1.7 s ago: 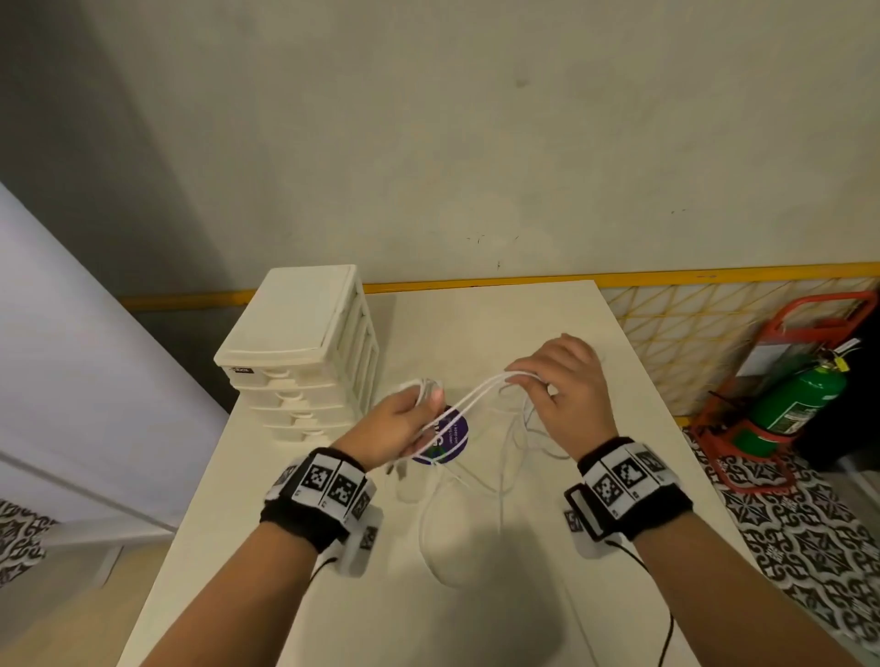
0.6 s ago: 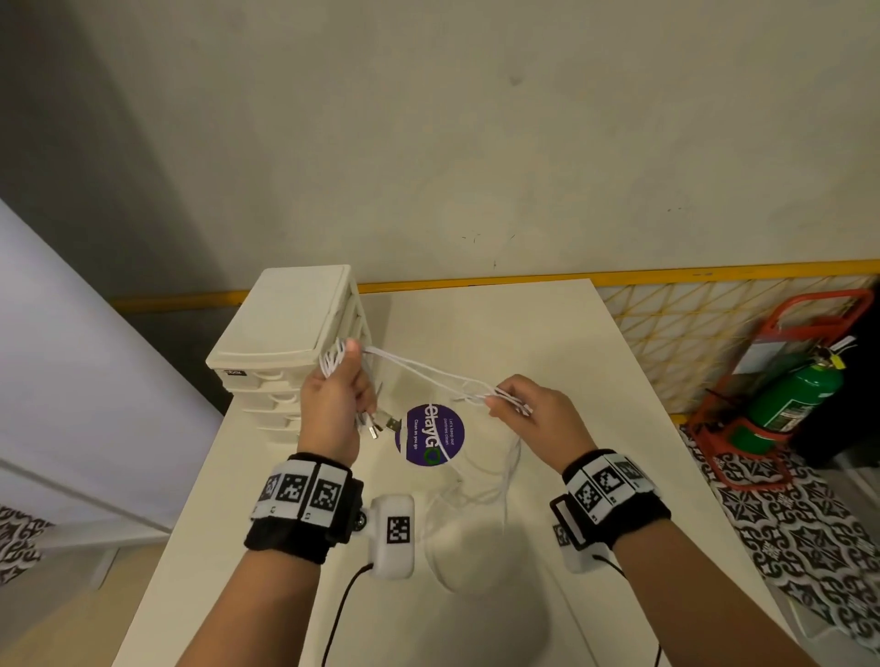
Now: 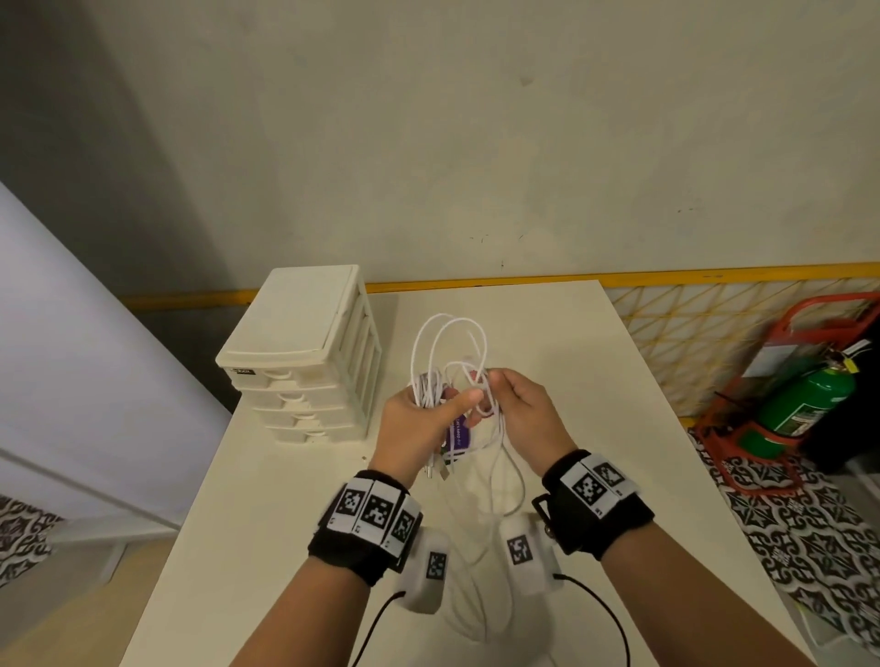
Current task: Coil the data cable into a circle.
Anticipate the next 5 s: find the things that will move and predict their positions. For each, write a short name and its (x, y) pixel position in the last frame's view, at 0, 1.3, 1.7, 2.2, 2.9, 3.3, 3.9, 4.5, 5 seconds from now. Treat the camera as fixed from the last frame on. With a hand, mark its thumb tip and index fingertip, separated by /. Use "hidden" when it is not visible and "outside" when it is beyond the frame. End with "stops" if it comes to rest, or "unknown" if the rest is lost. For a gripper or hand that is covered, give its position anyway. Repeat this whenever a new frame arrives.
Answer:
white data cable bundle: (440, 385) (347, 374) (401, 407) (412, 404) (395, 400) (365, 404) (387, 398) (366, 387) (406, 391)
left hand: (480, 392)/(462, 405) (328, 359)/(327, 386) (411, 399)/(402, 413) (421, 396)/(419, 409) (408, 380)/(389, 408) (354, 402)/(344, 425) (395, 387)/(404, 406) (328, 361)/(367, 374) (392, 348)/(438, 400)
right hand: (492, 372)/(468, 385) (549, 403)/(548, 411) (529, 390)/(511, 383) (489, 416)/(474, 415) (463, 480)/(444, 479) (495, 399)/(491, 397) (462, 393)/(421, 361) (498, 405)/(482, 403) (468, 399)/(471, 399)

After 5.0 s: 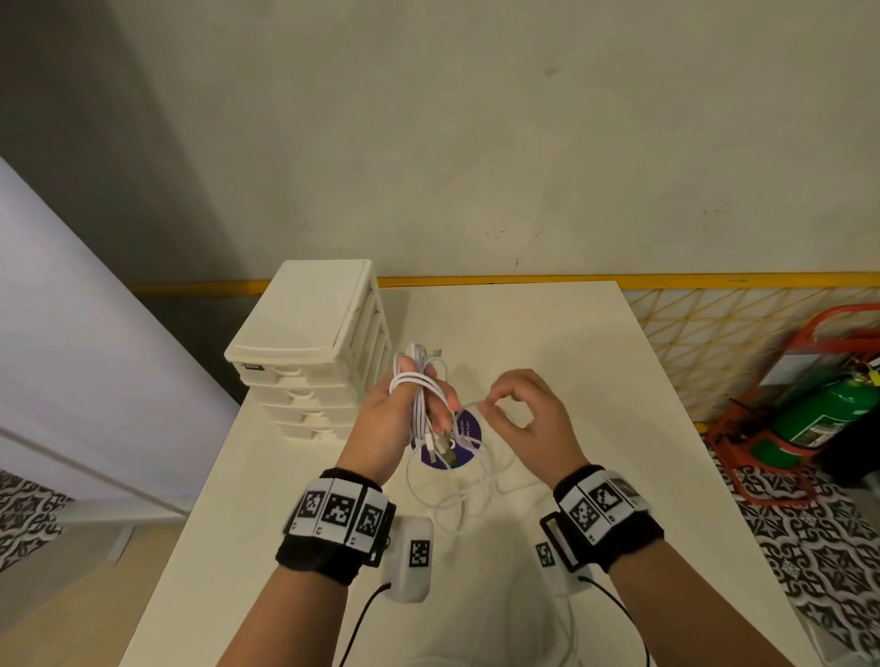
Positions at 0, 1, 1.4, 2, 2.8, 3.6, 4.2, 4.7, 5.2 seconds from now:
white data cable bundle: (419, 396) (395, 405) (376, 409) (377, 387) (398, 398) (377, 387) (313, 395) (307, 398) (372, 404)
left hand: (407, 351)/(452, 407) (388, 370)/(408, 404) (351, 388)/(370, 419) (368, 351)/(381, 380) (389, 346)/(403, 385) (348, 353)/(367, 385) (246, 359)/(282, 386) (249, 378)/(273, 394) (359, 353)/(373, 389)
right hand: (482, 405)/(486, 405) (467, 441)/(470, 444) (626, 346)/(614, 326) (568, 418)/(568, 401) (468, 448)/(458, 433) (515, 417)/(513, 425) (647, 430)/(640, 417) (687, 461)/(680, 455) (490, 434)/(496, 437)

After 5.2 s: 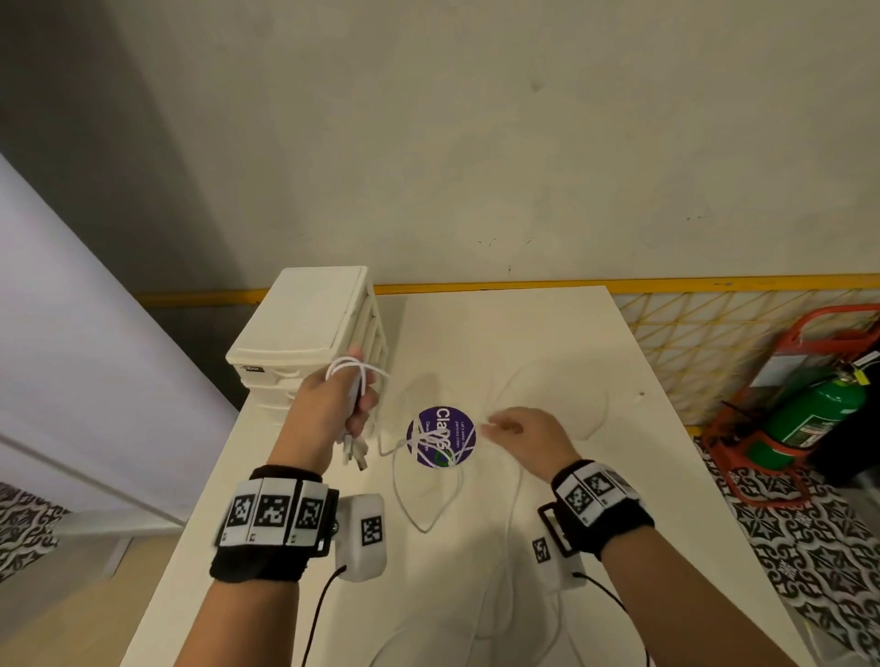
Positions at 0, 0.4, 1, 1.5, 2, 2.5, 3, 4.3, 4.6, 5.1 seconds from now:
white data cable bundle: (369, 399) (378, 394) (393, 414) (443, 391) (364, 353) (345, 373) (370, 365) (373, 371) (382, 373) (410, 380)
left hand: (356, 351)/(369, 384) (374, 346)/(400, 384) (388, 417)/(375, 430) (415, 330)/(440, 376) (306, 298)/(337, 305) (284, 330)/(305, 342) (410, 361)/(400, 373) (422, 375)/(390, 383) (429, 378)/(412, 378) (449, 395)/(427, 381)
right hand: (483, 430)/(489, 434) (445, 424)/(439, 385) (522, 419)/(513, 409) (474, 414)/(473, 409) (469, 429)/(447, 418) (479, 449)/(475, 453) (465, 438)/(486, 429) (493, 431)/(485, 456) (481, 430)/(505, 417) (471, 407)/(485, 436)

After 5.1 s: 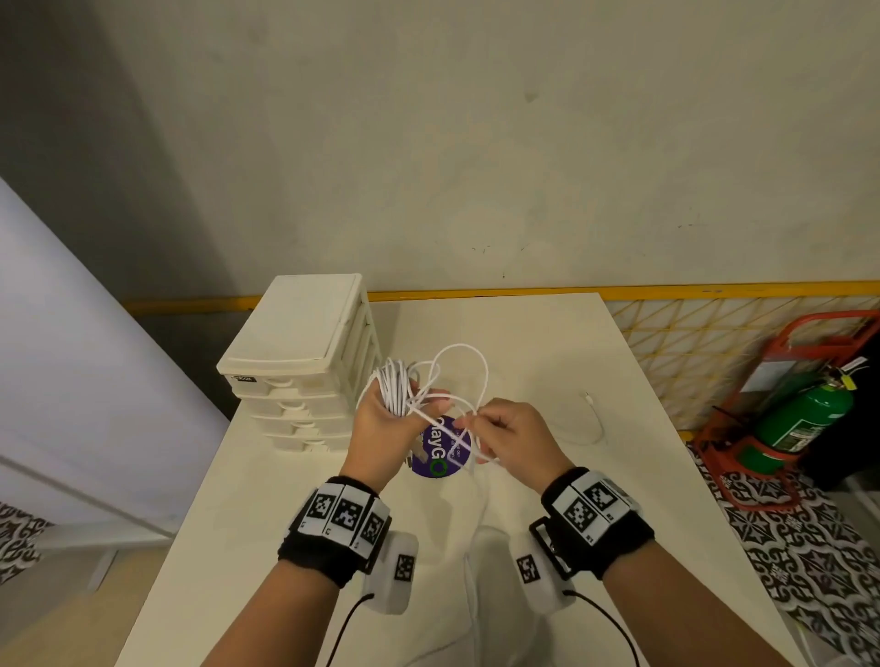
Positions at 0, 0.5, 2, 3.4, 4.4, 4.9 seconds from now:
white data cable bundle: (404, 391) (368, 393) (358, 399) (360, 409) (364, 412) (378, 420)
left hand: (444, 405)/(421, 391) (398, 419)/(385, 404) (408, 410)/(375, 405) (398, 415)/(380, 427) (407, 409)/(375, 418) (405, 421)/(378, 438)
right hand: (466, 418)/(481, 447) (507, 380)/(498, 377) (490, 446)/(523, 409) (558, 403)/(546, 383) (448, 413)/(452, 360) (549, 402)/(555, 388)

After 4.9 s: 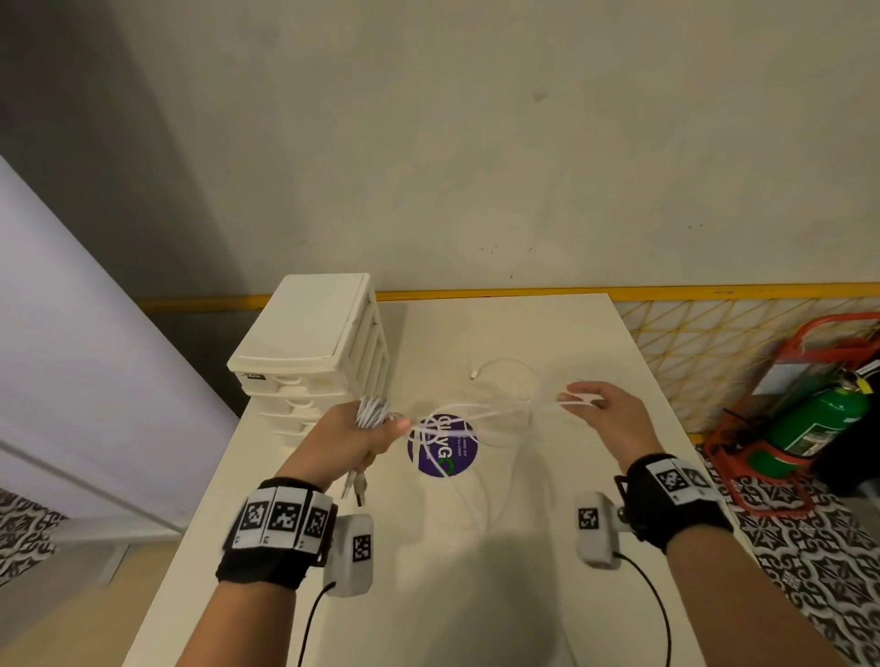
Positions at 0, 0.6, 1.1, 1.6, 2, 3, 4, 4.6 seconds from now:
white data cable bundle: (385, 418) (387, 394) (320, 375) (401, 386) (383, 400) (415, 404) (408, 395) (425, 409)
left hand: (412, 419)/(385, 436) (407, 375)/(404, 398) (338, 354)/(339, 380) (416, 368)/(420, 394) (410, 388)/(399, 404) (433, 393)/(424, 410) (433, 385)/(421, 398) (436, 388)/(444, 416)
right hand: (556, 402)/(562, 388) (488, 422)/(478, 434) (584, 440)/(586, 441) (463, 418)/(460, 391) (465, 430)/(465, 418) (468, 417)/(457, 420) (465, 398)/(455, 378) (458, 409)/(471, 411)

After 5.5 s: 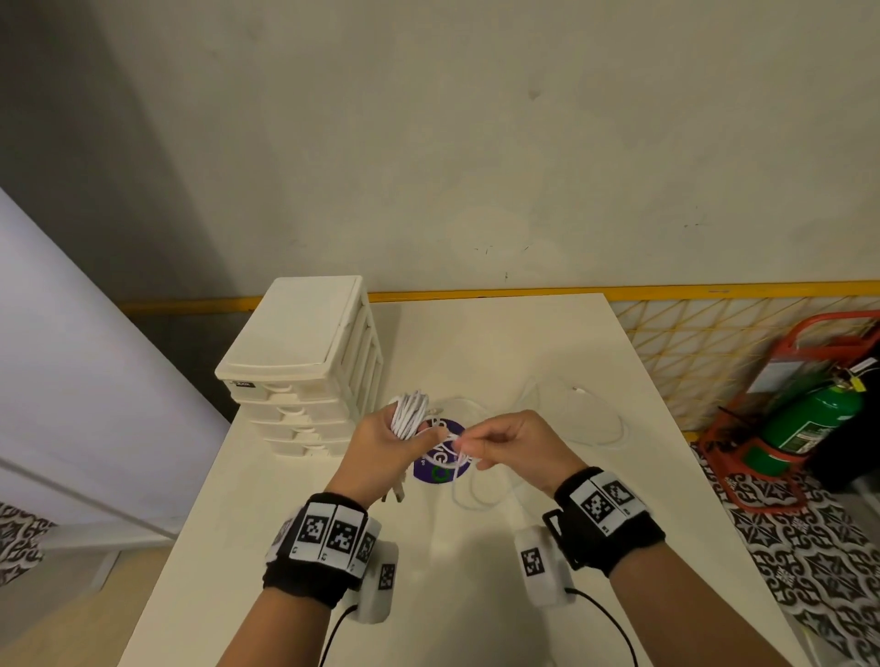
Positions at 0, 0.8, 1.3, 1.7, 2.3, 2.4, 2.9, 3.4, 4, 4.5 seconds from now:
white data cable bundle: (413, 419) (417, 415) (426, 423) (436, 433) (424, 432) (426, 431) (427, 437) (407, 424) (400, 417) (388, 429)
left hand: (444, 427)/(427, 433) (446, 421)/(438, 430) (448, 433)/(446, 438) (459, 447)/(455, 450) (434, 441)/(440, 449) (435, 442)/(438, 447) (434, 448)/(430, 453) (445, 442)/(439, 437) (437, 442)/(417, 431) (423, 445)/(408, 434)
right hand: (461, 444)/(454, 437) (462, 432)/(464, 427) (470, 424)/(465, 414) (471, 427)/(459, 429) (450, 453)/(442, 438) (448, 456)/(437, 448) (456, 466)/(455, 452) (459, 456)/(468, 453) (480, 438)/(506, 461) (470, 445)/(466, 430)

